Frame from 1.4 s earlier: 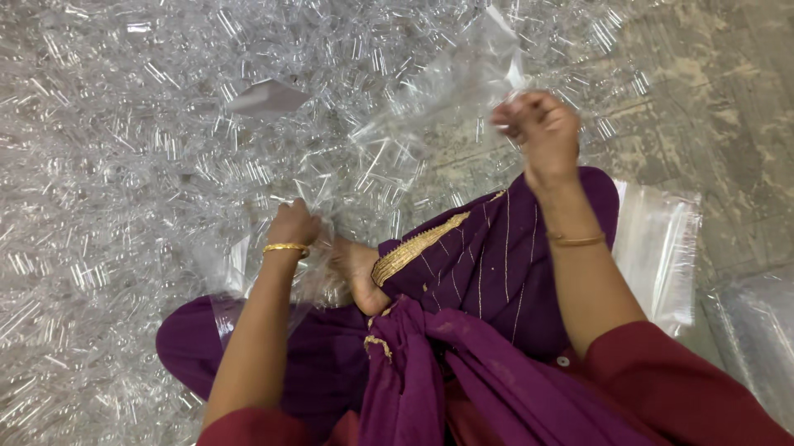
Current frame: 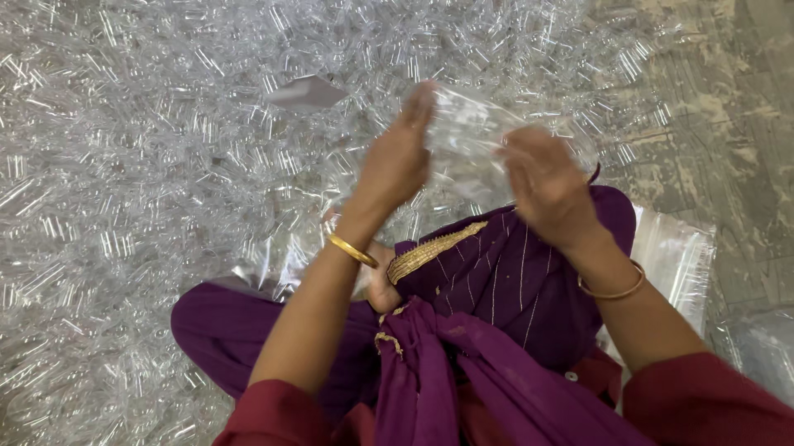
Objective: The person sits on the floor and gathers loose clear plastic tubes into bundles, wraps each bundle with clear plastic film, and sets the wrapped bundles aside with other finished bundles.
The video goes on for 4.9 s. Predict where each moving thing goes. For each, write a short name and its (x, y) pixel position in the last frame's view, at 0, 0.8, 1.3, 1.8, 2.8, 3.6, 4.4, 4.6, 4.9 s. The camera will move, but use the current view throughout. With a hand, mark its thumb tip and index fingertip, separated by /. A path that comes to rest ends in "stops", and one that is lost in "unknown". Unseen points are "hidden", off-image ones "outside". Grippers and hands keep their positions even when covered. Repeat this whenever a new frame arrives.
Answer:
clear plastic bag: (484, 142) (572, 251) (398, 306) (354, 286) stops
white paper slip: (306, 93) (306, 93) (306, 93) (306, 93) (335, 90) (694, 264) (669, 272) stops
bunch of clear plastic tubes: hidden hidden hidden hidden hidden hidden (436, 184) (408, 182) (409, 186)
left hand: (421, 149)/(428, 84) (416, 101)/(414, 98) (278, 169)/(266, 138) (353, 189)/(328, 160) (349, 195)/(336, 176) (351, 136)/(339, 121) (449, 200)/(432, 160) (428, 189)/(410, 170) (424, 200)/(406, 160)
right hand: (510, 172)/(504, 153) (405, 105)/(398, 114) (356, 385)/(323, 366) (623, 151)/(633, 139) (377, 94)/(377, 77) (748, 256)/(770, 268) (451, 168)/(445, 161) (448, 157)/(447, 150) (449, 149)/(447, 147)

